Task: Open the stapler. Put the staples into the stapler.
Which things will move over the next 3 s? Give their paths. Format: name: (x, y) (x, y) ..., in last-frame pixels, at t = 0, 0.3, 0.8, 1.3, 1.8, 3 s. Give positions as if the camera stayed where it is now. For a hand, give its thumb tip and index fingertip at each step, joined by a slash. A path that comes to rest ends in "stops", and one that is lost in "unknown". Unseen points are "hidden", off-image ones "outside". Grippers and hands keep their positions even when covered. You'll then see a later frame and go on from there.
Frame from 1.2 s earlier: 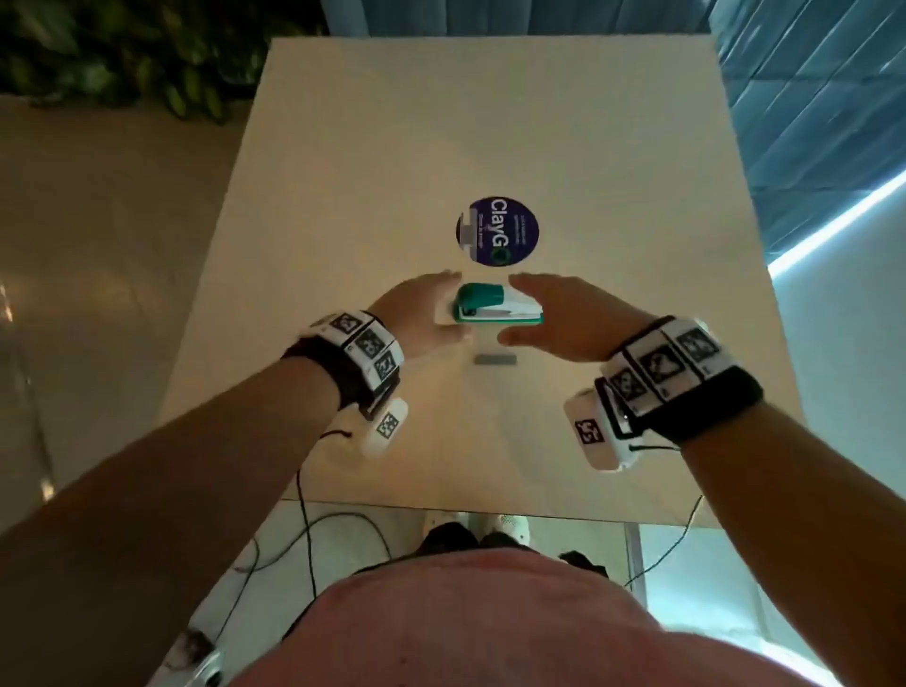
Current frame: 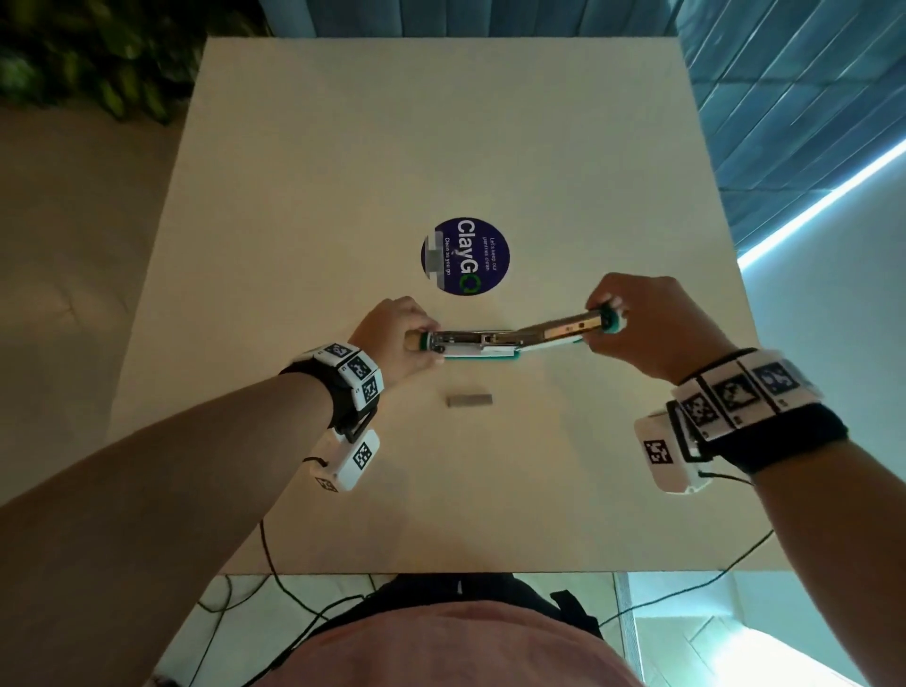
strip of metal staples: (469, 399) (469, 399) (480, 399) (470, 358) (469, 338) (461, 341)
left hand: (443, 362)/(440, 332) (443, 362)/(441, 332) (485, 391)/(476, 372) (473, 369)/(477, 362) (467, 342)/(470, 340) (446, 362)/(444, 333)
right hand: (591, 340)/(590, 315) (581, 357)/(580, 341) (583, 356)/(575, 340) stops

